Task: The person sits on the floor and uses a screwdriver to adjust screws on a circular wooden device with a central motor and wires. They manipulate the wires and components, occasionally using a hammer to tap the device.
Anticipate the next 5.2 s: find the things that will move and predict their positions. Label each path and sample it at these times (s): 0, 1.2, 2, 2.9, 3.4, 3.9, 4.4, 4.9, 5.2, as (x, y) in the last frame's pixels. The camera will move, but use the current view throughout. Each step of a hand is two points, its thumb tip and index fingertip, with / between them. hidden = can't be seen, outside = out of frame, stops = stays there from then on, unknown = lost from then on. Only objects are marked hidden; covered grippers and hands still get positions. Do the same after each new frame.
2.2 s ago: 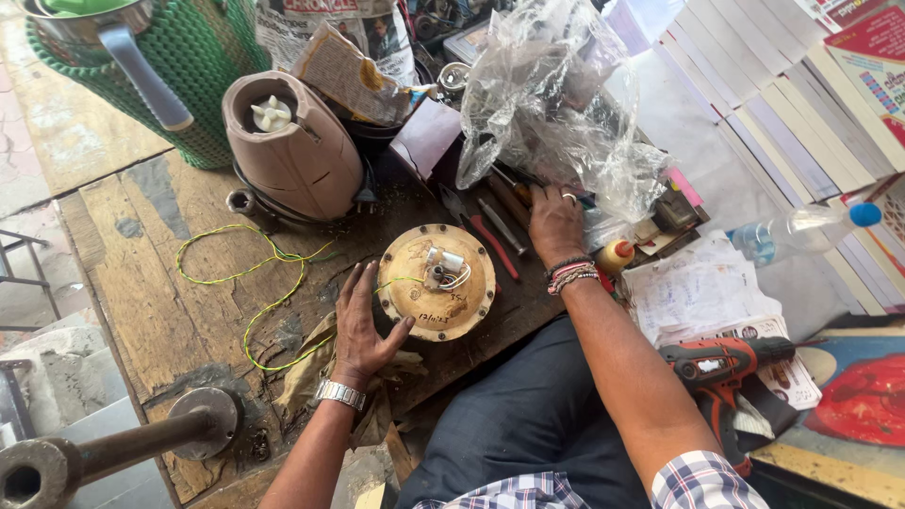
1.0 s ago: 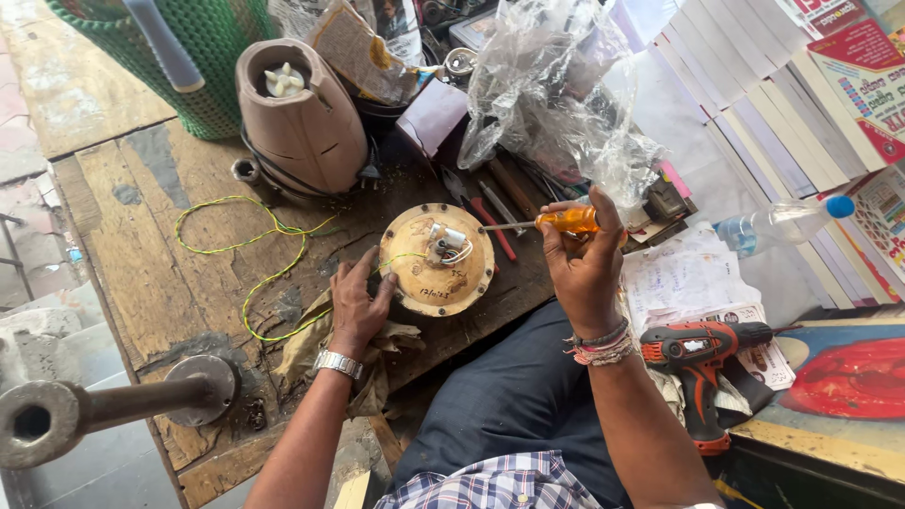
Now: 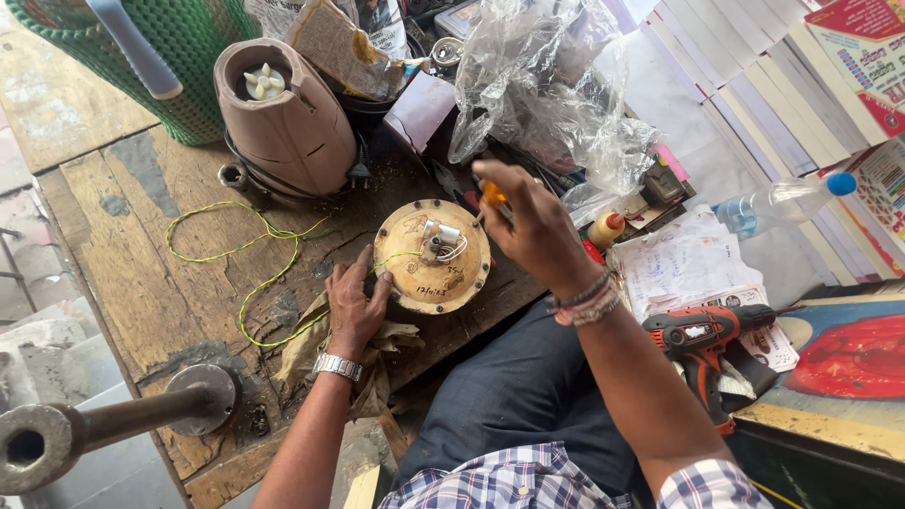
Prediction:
orange-handled screwdriver: (491, 198) (510, 203) (509, 184) (492, 187) (496, 187) (503, 202) (528, 231) (515, 216) (509, 212)
right hand: (482, 205)/(489, 166) (490, 197)/(488, 185) (532, 135)/(521, 147) (504, 119)/(505, 121) (515, 117)/(505, 126) (537, 141)/(525, 147) (567, 189)/(557, 194) (552, 174)/(543, 184) (535, 171)/(528, 172)

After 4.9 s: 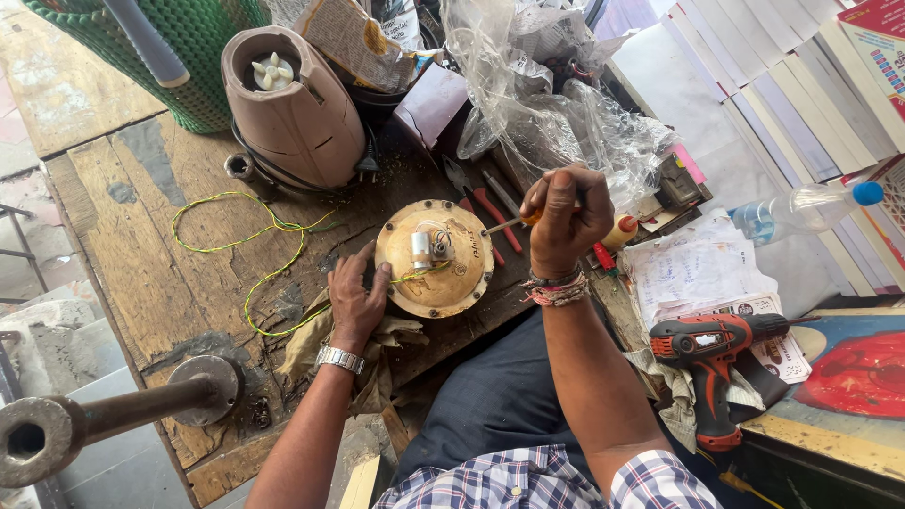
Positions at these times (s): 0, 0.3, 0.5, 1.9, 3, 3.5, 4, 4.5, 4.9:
orange-handled screwdriver: (523, 219) (517, 215) (516, 204) (511, 204) (537, 246) (530, 271) (532, 252) (528, 254) (524, 254)
right hand: (563, 176)/(554, 186) (545, 173)/(538, 173) (537, 155)/(538, 142) (524, 134)/(516, 135) (586, 206)/(562, 205) (576, 235)/(553, 237) (547, 223)/(533, 223) (545, 207)/(540, 206) (537, 196)/(530, 197)

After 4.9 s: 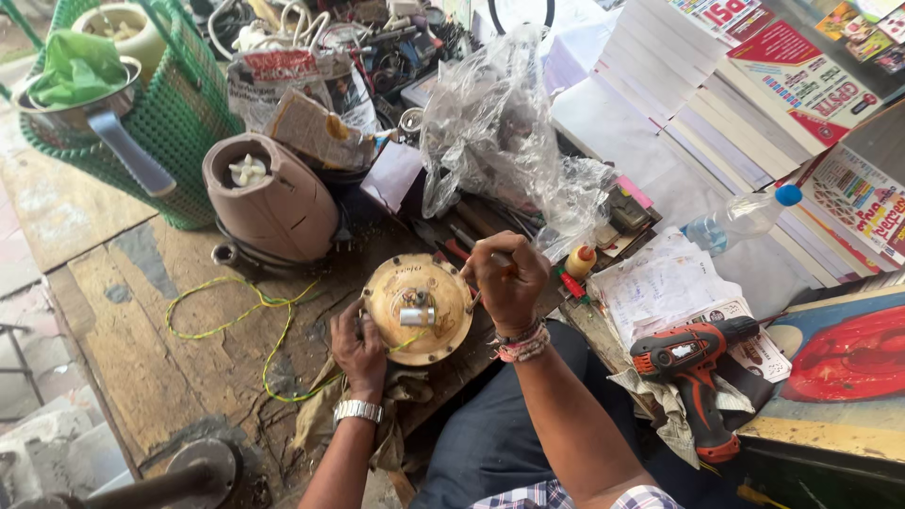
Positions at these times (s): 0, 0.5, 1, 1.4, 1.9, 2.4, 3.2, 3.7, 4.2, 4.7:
orange-handled screwdriver: (481, 291) (484, 293) (491, 286) (496, 281) (503, 289) (515, 257) (506, 268) stops
left hand: (365, 318)/(360, 301) (363, 313)/(359, 301) (363, 311)/(358, 300) (362, 311)/(357, 299) (360, 312)/(353, 300) (362, 312)/(353, 301) (371, 317)/(361, 316) (360, 331)/(357, 316) (406, 386)/(417, 376) (318, 330)/(306, 329)
right hand: (486, 239)/(483, 241) (498, 261)/(490, 252) (495, 250)/(489, 243) (503, 241)/(498, 233) (496, 280)/(532, 280) (539, 281)/(541, 268) (454, 331)/(453, 321) (462, 330)/(458, 317) (419, 390)/(408, 365) (458, 383)/(457, 352)

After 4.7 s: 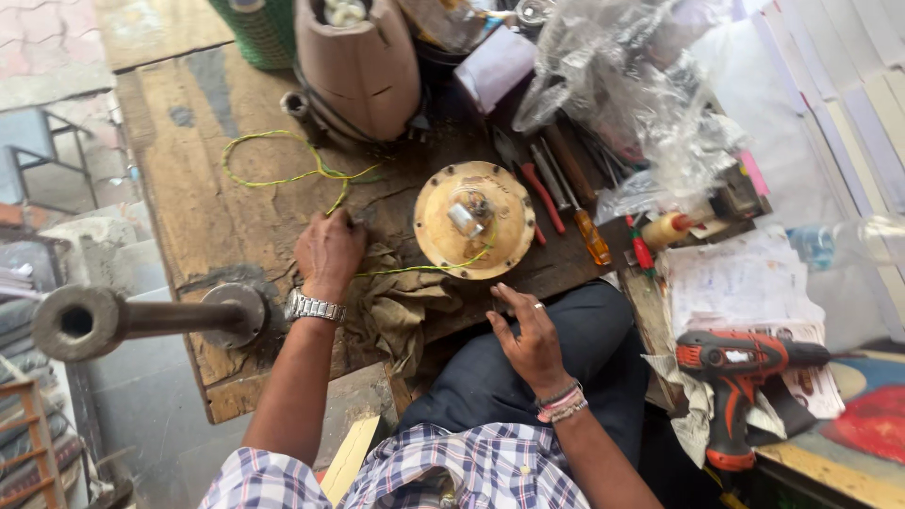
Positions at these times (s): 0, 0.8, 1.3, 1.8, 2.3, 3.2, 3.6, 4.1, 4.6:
left hand: (364, 226)/(352, 222) (419, 211)/(415, 195) (417, 221)/(411, 215) (420, 218)/(417, 205) (359, 243)/(352, 230) (467, 254)/(460, 176) (454, 280)/(439, 252) (440, 308)/(436, 286) (459, 316)/(456, 301)
right hand: (491, 319)/(501, 289) (497, 308)/(507, 277) (495, 310)/(501, 284) (500, 304)/(504, 284) (502, 302)/(505, 283) (509, 296)/(512, 279) (533, 322)/(527, 300) (669, 349)/(680, 323) (637, 353)/(654, 329)

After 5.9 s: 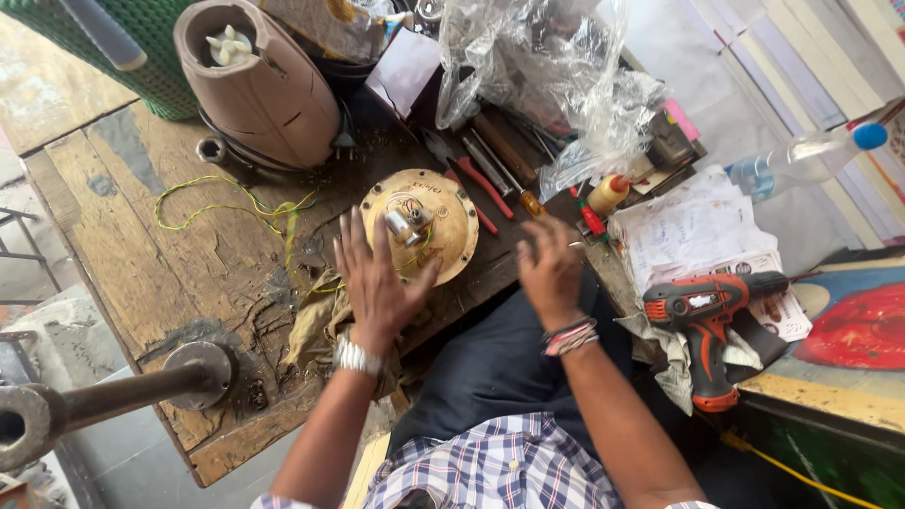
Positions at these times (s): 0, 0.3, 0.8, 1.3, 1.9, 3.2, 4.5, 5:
round tan motor housing with wires: (419, 226) (418, 231) (413, 218) (410, 215) (415, 229) (436, 228) (449, 241) (447, 232)
orange-handled screwdriver: (522, 194) (524, 200) (540, 293) (519, 321) (522, 255) (512, 212) stops
left hand: (432, 266)/(378, 216) (428, 225)/(397, 179) (411, 196)/(391, 167) (404, 188)/(391, 175) (424, 223)/(396, 187) (450, 233)/(415, 160) (419, 200)/(404, 175) (399, 203)/(395, 196)
right hand: (521, 244)/(527, 227) (531, 237)/(541, 207) (547, 326)/(561, 302) (528, 352)/(538, 325) (531, 284)/(537, 259) (464, 277)/(484, 262) (498, 241)/(504, 224) (499, 246)/(502, 223)

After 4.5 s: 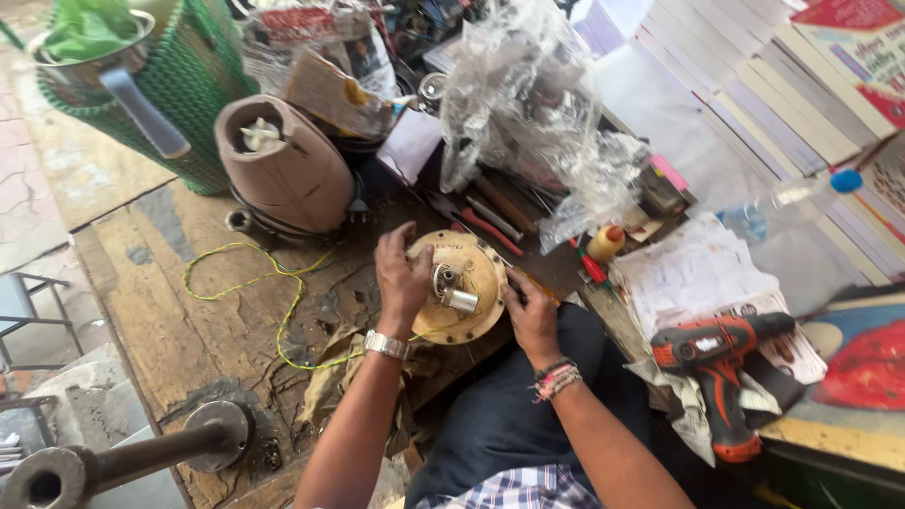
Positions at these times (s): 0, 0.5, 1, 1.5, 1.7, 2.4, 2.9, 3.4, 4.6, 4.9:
round tan motor housing with wires: (454, 287) (451, 278) (451, 277) (445, 270) (447, 274) (438, 274) (444, 267) (434, 258) (429, 257) (425, 256)
wooden-handled hammer: (505, 205) (505, 205) (505, 205) (505, 205) (505, 205) (505, 205) (493, 189) (545, 220) (541, 276) (525, 280)
left hand: (424, 250)/(409, 227) (405, 253)/(402, 247) (408, 247)/(404, 237) (461, 287)/(416, 212) (463, 286)/(421, 219) (455, 287)/(413, 217) (461, 262)/(413, 249) (432, 233)/(411, 192) stops
right hand: (502, 286)/(507, 268) (503, 290)/(505, 267) (500, 293)/(506, 266) (477, 320)/(488, 290) (480, 324)/(490, 292) (514, 255)/(516, 237) (501, 212)/(512, 184) (534, 254)/(566, 223) (524, 310)/(519, 296) (520, 306)/(515, 294)

